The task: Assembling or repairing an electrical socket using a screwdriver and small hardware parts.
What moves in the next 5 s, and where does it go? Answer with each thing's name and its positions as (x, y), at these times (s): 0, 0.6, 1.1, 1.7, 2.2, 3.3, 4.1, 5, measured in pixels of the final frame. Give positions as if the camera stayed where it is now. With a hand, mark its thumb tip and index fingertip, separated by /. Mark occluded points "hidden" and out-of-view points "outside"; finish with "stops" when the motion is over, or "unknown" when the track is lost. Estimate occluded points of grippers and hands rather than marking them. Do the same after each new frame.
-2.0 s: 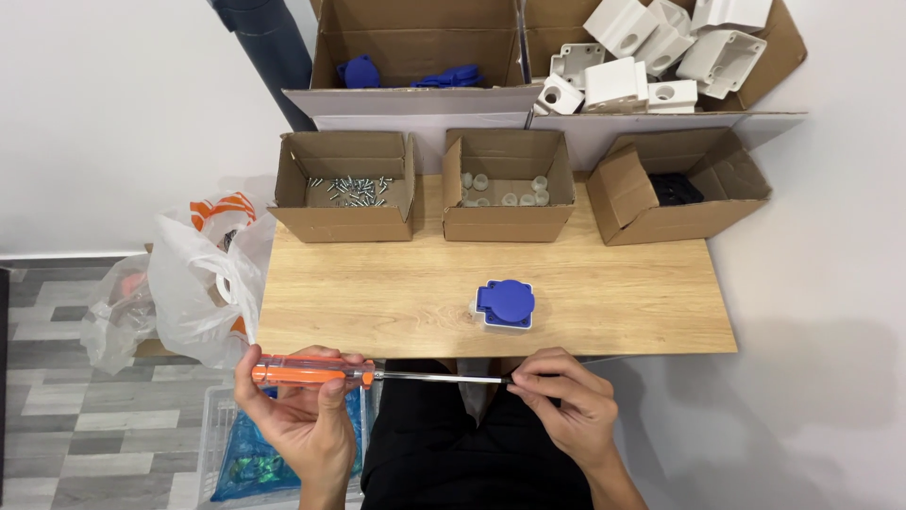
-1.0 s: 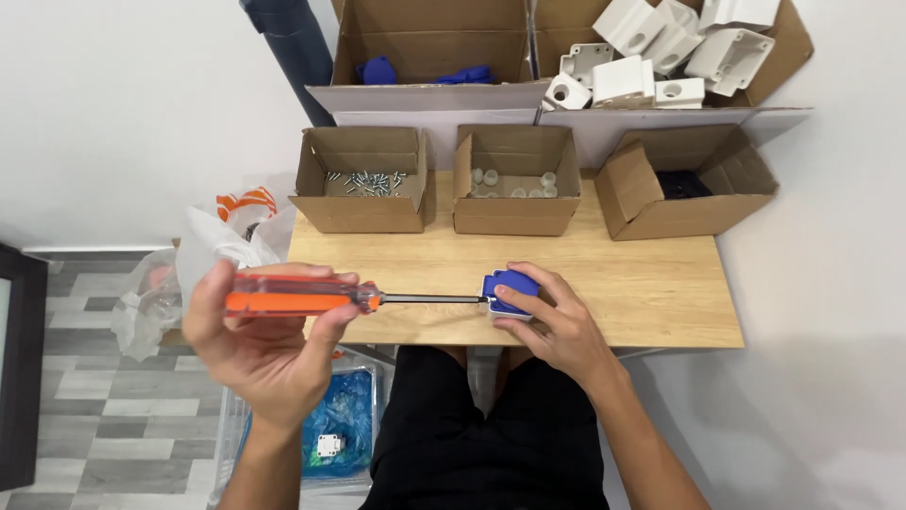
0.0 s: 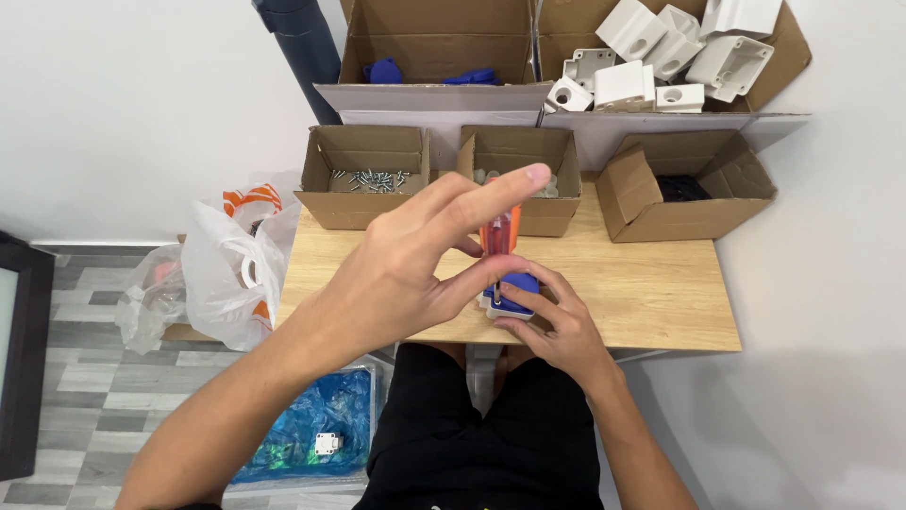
orange-handled screwdriver: (498, 244) (504, 233) (499, 261) (501, 247) (495, 240) (505, 243) (506, 261) (519, 230)
small silver screw: (497, 302) (494, 297) (493, 300) (492, 309) (490, 310) (490, 309) (500, 306) (522, 308)
left hand: (523, 261)/(533, 177) (559, 246)/(498, 201) (444, 225)/(480, 246) (551, 219)/(504, 178) (434, 221)/(478, 247) (578, 198)/(521, 158) (435, 230)/(533, 262) (553, 242)/(534, 197)

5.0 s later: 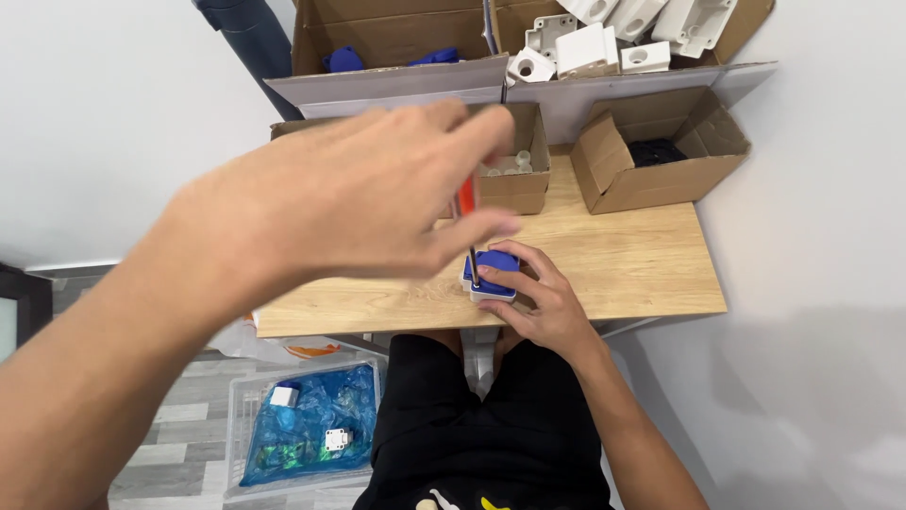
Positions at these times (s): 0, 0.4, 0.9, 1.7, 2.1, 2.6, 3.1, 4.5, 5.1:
orange-handled screwdriver: (466, 207) (472, 235) (465, 270) (466, 260) (450, 235) (466, 227) (498, 233) (504, 198) (475, 228)
white socket with blue lid: (491, 275) (492, 276) (495, 278) (491, 277) (486, 268) (490, 274) (509, 262) (498, 270) (486, 259)
left hand: (499, 215)/(479, 171) (513, 200)/(475, 191) (476, 310)/(487, 267) (401, 242)/(430, 259) (510, 255)/(480, 184) (562, 120)/(481, 195) (465, 203)/(505, 186) (572, 162)/(543, 242) (567, 149)/(502, 172)

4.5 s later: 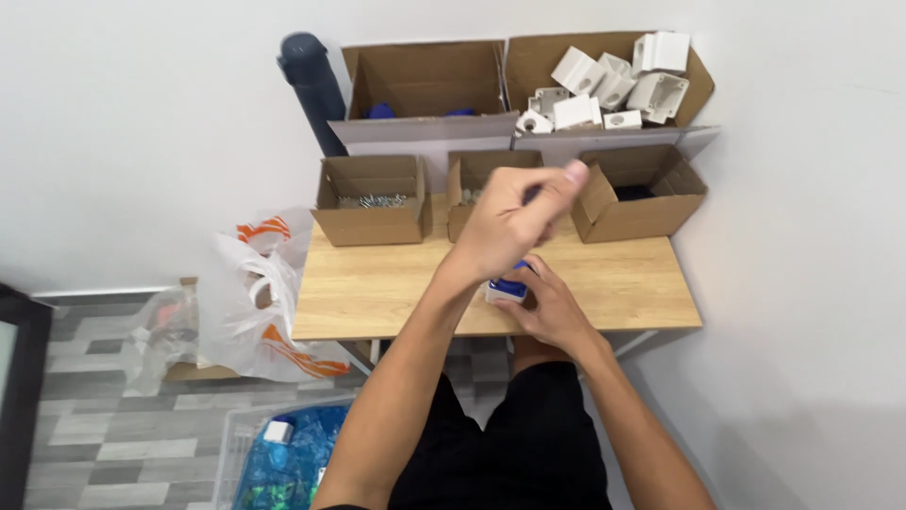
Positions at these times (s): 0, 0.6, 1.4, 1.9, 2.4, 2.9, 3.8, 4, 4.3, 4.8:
orange-handled screwdriver: (531, 198) (505, 226) (506, 150) (512, 145) (506, 148) (456, 109) (471, 91) (431, 111) (423, 134) (415, 141)
white socket with blue lid: (508, 286) (500, 276) (504, 286) (506, 292) (505, 283) (503, 274) (495, 251) (502, 253) (513, 256) (512, 256)
left hand: (577, 173)/(557, 230) (571, 170)/(525, 187) (543, 127)/(525, 164) (541, 135)/(542, 162) (542, 125)/(518, 171) (494, 131)/(498, 95) (531, 285)/(556, 288) (528, 270)/(537, 266) (528, 262)/(526, 266) (525, 265)/(522, 264)
right hand: (495, 303)/(501, 279) (493, 305)/(498, 281) (510, 300)/(503, 276) (507, 303)/(506, 298) (509, 299)/(510, 266) (498, 301)/(492, 268) (476, 91)/(477, 63) (430, 119)/(430, 101) (422, 146)/(427, 115) (413, 152)/(413, 130)

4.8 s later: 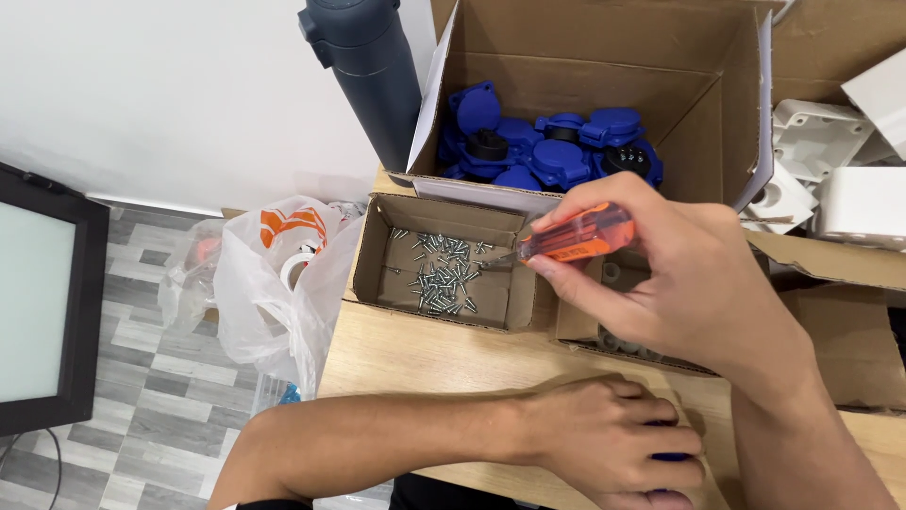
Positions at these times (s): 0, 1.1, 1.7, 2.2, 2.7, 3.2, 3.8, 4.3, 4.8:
orange-handled screwdriver: (552, 245) (752, 223) outside hidden outside outside outside outside outside
white socket with blue lid: (668, 453) (661, 444) (636, 444) (636, 444) (636, 444) (636, 444) (636, 437) (626, 430) (624, 431)
small silver screw: (480, 265) (498, 271) (566, 196) (665, 268) (637, 235) (704, 414) outside (732, 492) outside
left hand: (697, 500)/(683, 470) (689, 492)/(682, 460) (679, 346)/(679, 170) (685, 308)/(728, 278) (632, 245)/(681, 222) (701, 497)/(691, 403) (666, 471)/(687, 438) (656, 468)/(672, 434) (655, 471)/(672, 435)
right hand: (542, 265)/(555, 224) (775, 227)/(839, 167) outside unknown

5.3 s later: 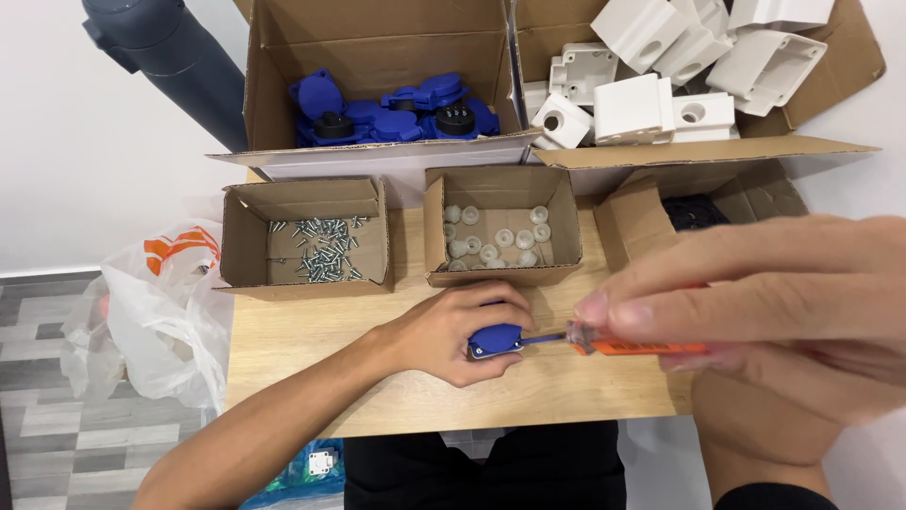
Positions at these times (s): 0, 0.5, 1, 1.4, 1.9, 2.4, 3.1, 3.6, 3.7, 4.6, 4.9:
orange-handled screwdriver: (609, 340) (594, 335) (597, 322) (597, 336) (589, 336) (603, 331) (597, 341) (583, 339) (588, 342) (593, 358) (598, 346)
right hand: (668, 338)/(625, 316) (629, 359)/(593, 310) (645, 353)/(616, 312) (692, 297)/(599, 302) (628, 395)/(603, 342) (635, 394)/(623, 353) (641, 397)/(612, 339) (683, 339)/(603, 335) (665, 342)/(609, 346) (603, 404)/(620, 350) (624, 381)/(588, 336)

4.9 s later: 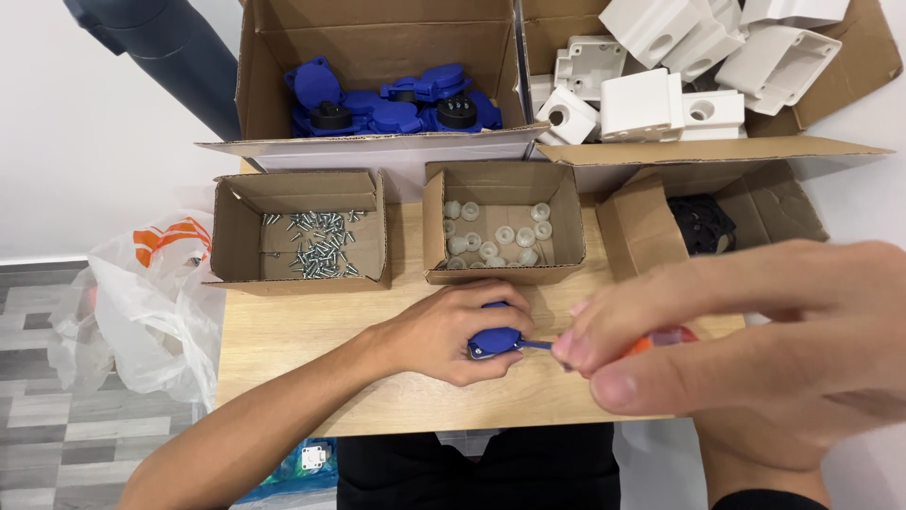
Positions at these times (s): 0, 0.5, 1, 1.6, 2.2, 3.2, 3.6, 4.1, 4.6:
orange-handled screwdriver: (602, 351) (591, 347) (582, 325) (585, 343) (586, 343) (552, 349) (584, 335) (572, 337) (587, 373)
right hand: (628, 389)/(591, 341) (668, 332)/(585, 376) (597, 378)/(588, 339) (591, 407)/(595, 341) (616, 410)/(602, 343) (641, 376)/(571, 350) (577, 393)/(563, 356) (586, 386)/(572, 344) (658, 387)/(574, 333)

